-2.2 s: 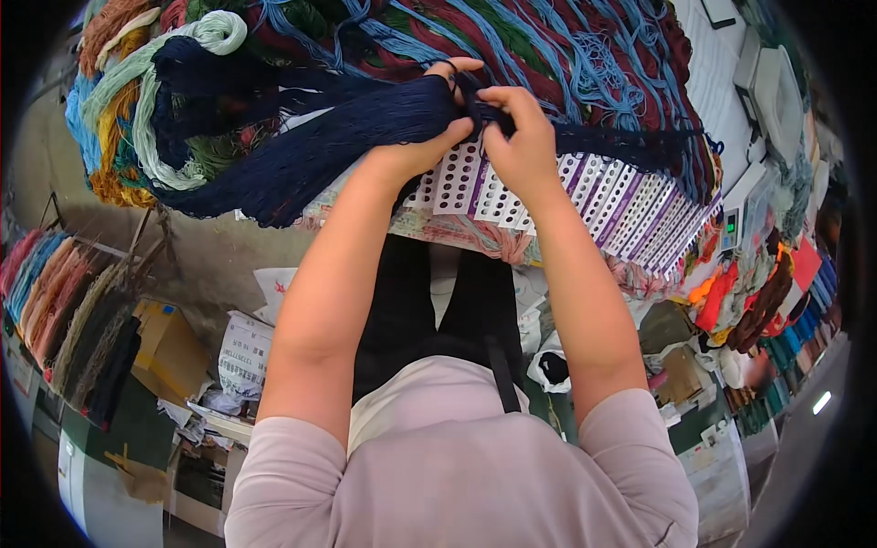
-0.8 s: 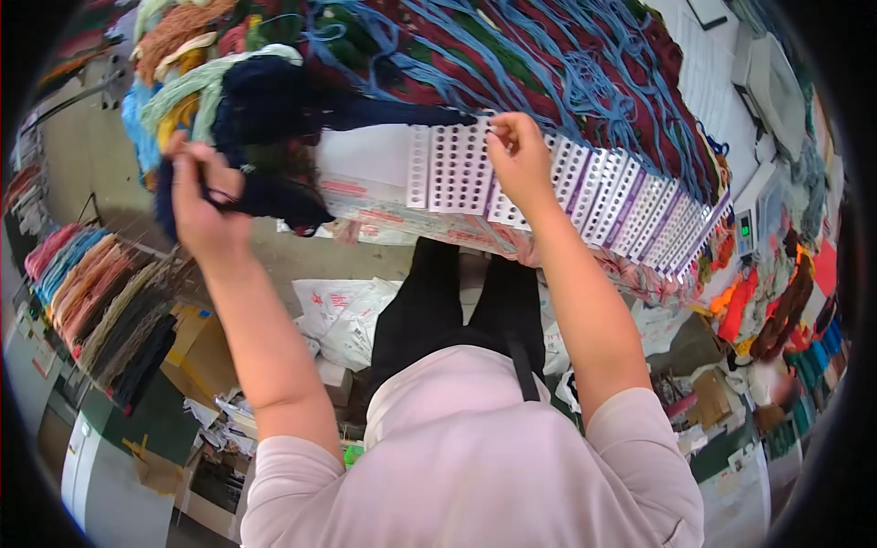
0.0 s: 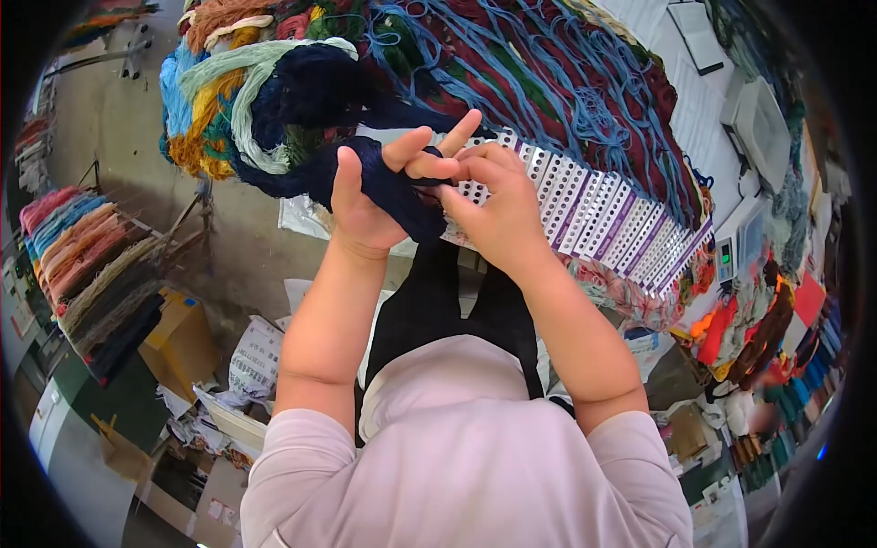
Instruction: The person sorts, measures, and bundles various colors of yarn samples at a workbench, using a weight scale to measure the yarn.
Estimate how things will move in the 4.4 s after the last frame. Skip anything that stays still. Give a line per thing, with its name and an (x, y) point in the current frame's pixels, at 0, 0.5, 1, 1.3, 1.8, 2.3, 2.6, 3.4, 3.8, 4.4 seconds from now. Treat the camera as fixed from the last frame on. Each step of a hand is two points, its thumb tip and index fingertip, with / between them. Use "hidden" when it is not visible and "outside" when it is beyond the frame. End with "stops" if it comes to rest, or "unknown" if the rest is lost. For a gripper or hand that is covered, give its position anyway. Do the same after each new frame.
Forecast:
large navy yarn bundle: (349, 171) (352, 194) (372, 137) (413, 150) (409, 141) (381, 139) (406, 137) (416, 134) (373, 157) (318, 122)
thin navy yarn length: (432, 182) (564, 196) (678, 211) (628, 190) (615, 186) (601, 180) (601, 176) (546, 155) (467, 139) (422, 112)
left hand: (331, 154)/(422, 127) (263, 165)/(291, 171) (447, 130)/(452, 121) (499, 150)/(500, 144) (511, 140)/(507, 153) (449, 110)/(458, 109) (482, 116)/(487, 108) (484, 131)/(487, 100) (390, 124)/(397, 122) (295, 58)/(290, 36)
right hand: (446, 191)/(460, 183) (678, 207)/(672, 205) (653, 214)/(646, 202) (521, 143)/(523, 146) (520, 155)/(520, 148) (522, 153)/(525, 146) (532, 159)/(538, 131) (523, 153)/(529, 141) (537, 142)/(539, 138) (517, 146)/(521, 139)

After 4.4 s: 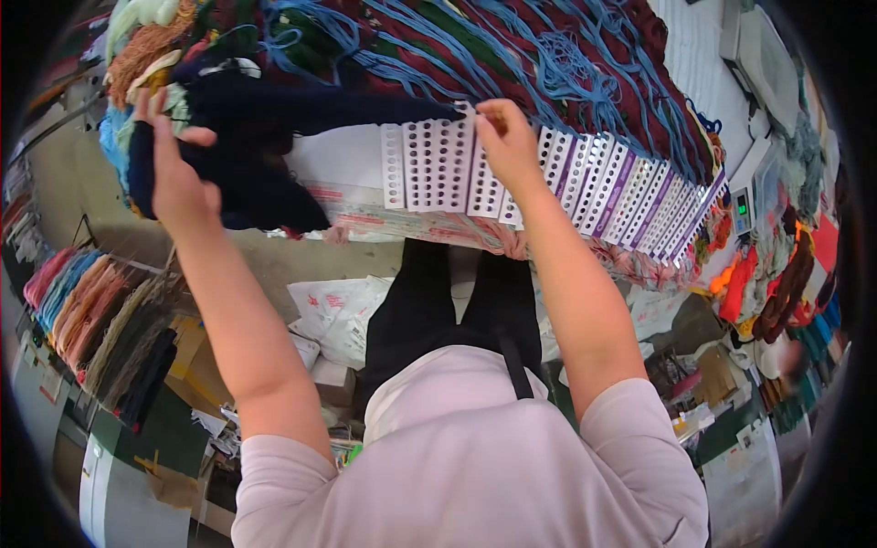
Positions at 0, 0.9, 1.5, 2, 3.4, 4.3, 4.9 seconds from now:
large navy yarn bundle: (219, 171) (226, 259) (216, 243) (370, 137) (373, 125) (305, 148) (255, 130)
thin navy yarn length: hidden (350, 227) (748, 286) (644, 164) (602, 154) (434, 118) (368, 98)
left hand: (166, 117)/(162, 90) (183, 261)/(342, 127) (132, 219)/(143, 221) (487, 132)/(490, 136) (490, 131)/(490, 101) (337, 117)/(340, 116) (168, 74)/(173, 53)
right hand: (475, 122)/(479, 112) (398, 192)/(392, 210) (790, 335)/(786, 332) (507, 128)/(511, 127) (523, 143)/(527, 109) (523, 121)/(525, 113) (503, 138)/(512, 106)

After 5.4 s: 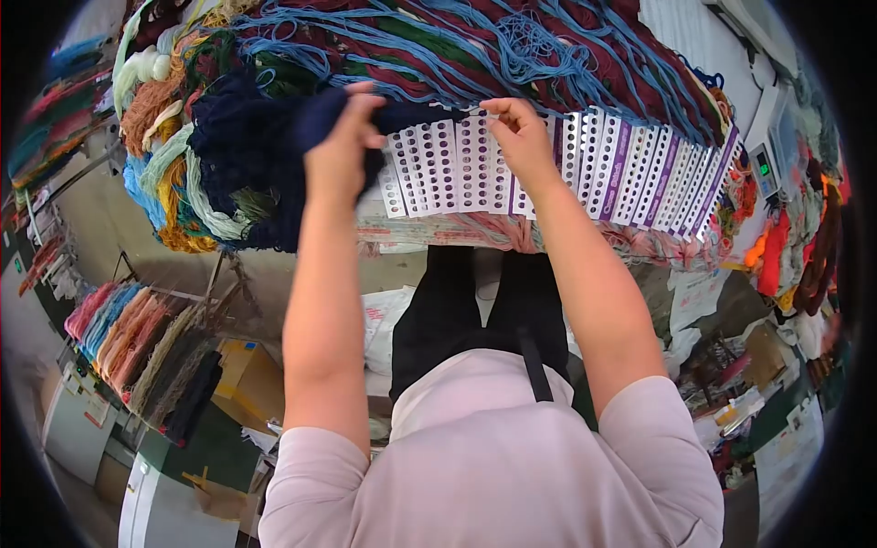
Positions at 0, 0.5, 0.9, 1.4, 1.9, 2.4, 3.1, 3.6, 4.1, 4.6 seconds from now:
large navy yarn bundle: (281, 144) (320, 128) (338, 133) (293, 121) (336, 135) (351, 130) (324, 127) (226, 298) (220, 351) (239, 225)
thin navy yarn length: hidden hidden hidden hidden hidden hidden hidden (315, 273) (323, 281) (767, 280)
left hand: (363, 102)/(361, 90) (412, 101)/(409, 95) (451, 118)/(445, 108) (359, 74)/(360, 89) (430, 127)/(425, 119) (448, 111)/(446, 104) (388, 90)/(381, 84) (158, 299)/(277, 113) (167, 342)/(235, 211) (144, 209)/(148, 206)
right hand: (489, 121)/(484, 108) (494, 119)/(487, 107) (493, 120)/(485, 110) (490, 122)/(484, 112) (473, 124)/(477, 121) (478, 124)/(483, 122) (483, 124)/(482, 114) (437, 207)/(436, 163) (371, 270)/(374, 233) (830, 357)/(826, 343)

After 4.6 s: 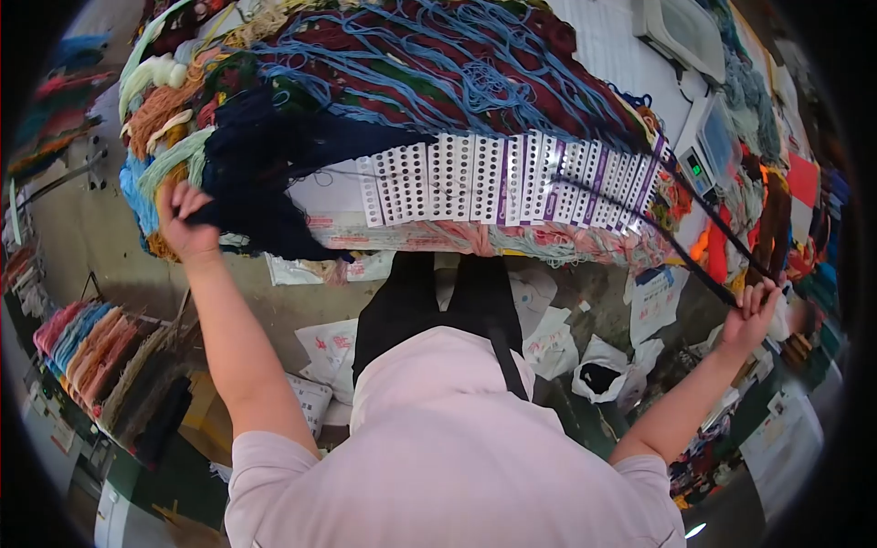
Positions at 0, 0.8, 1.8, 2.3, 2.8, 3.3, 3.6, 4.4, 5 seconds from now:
large navy yarn bundle: (254, 212) (256, 207) (351, 144) (342, 142) (326, 136) (359, 138) (321, 147) (314, 140) (296, 152)
thin navy yarn length: (692, 240) (600, 161) (578, 156) (566, 157) (551, 145) (535, 149) (401, 141) (381, 130) hidden
left hand: (170, 186)/(176, 184) (77, 179)/(76, 191) (450, 142)/(455, 144) (443, 138)/(440, 144) (394, 127)/(408, 123) (455, 149)/(443, 136) (329, 143)/(325, 146) (277, 112)/(286, 89) (208, 153)/(242, 109)
right hand: (773, 285)/(763, 274) (594, 148)/(579, 147) (460, 138)/(461, 143) (464, 148)/(464, 140) (474, 148)/(477, 136) (462, 151)/(462, 136) (477, 136)/(479, 132) (457, 141)/(456, 138) (664, 161)/(663, 175)

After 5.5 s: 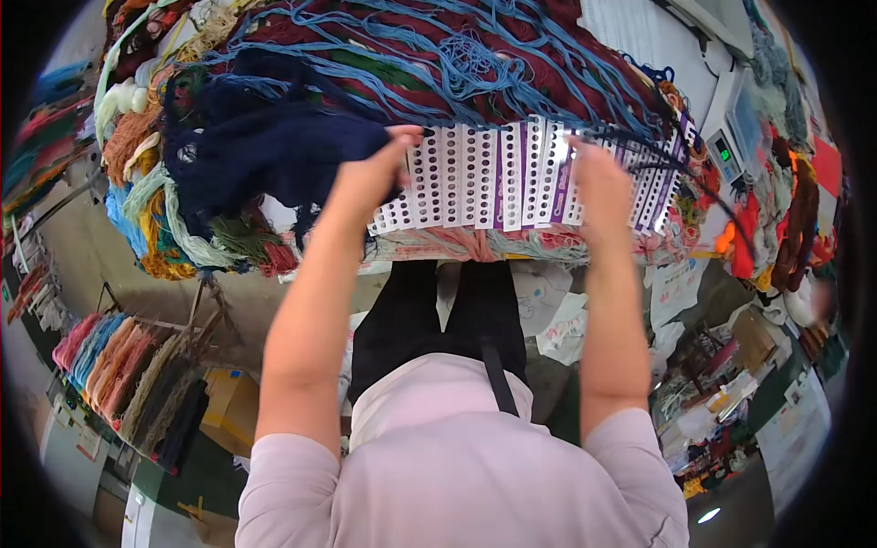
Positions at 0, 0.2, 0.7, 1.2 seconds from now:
large navy yarn bundle: (281, 153) (307, 153) (312, 151) (289, 151)
thin navy yarn length: (665, 162) (594, 147) (577, 144) (559, 146)
left hand: (397, 135)/(409, 129) (439, 143)/(446, 138) (449, 138)/(452, 140) (375, 120)/(376, 120)
right hand: (590, 157)/(582, 150) (466, 134)/(469, 130) (465, 148)/(462, 138) (465, 149)/(464, 130)

